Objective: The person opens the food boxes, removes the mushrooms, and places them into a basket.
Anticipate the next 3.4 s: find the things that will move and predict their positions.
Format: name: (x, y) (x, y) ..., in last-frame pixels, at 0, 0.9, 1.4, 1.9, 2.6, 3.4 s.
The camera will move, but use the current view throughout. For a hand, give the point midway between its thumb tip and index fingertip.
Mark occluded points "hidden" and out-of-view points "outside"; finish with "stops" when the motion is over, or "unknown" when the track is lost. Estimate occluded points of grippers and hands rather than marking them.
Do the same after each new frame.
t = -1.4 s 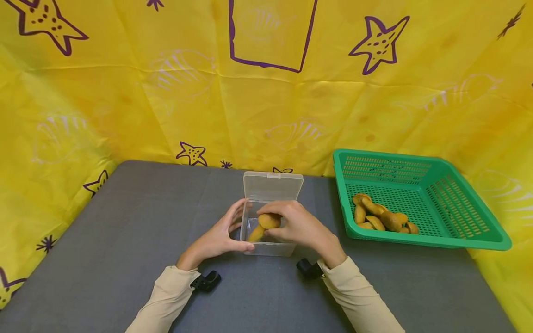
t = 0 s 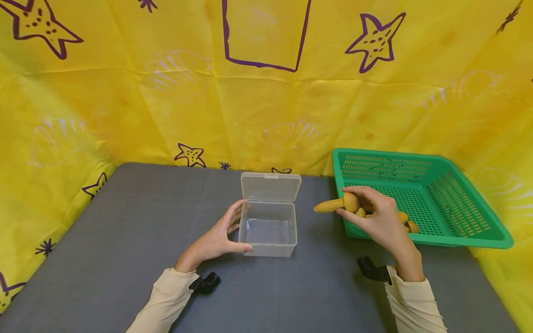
yellow-brown mushroom: (338, 203) (373, 204) (376, 209) (373, 211) (374, 211) hidden
right hand: (340, 204) (373, 203) (367, 207) (367, 208) (368, 201) (349, 200)

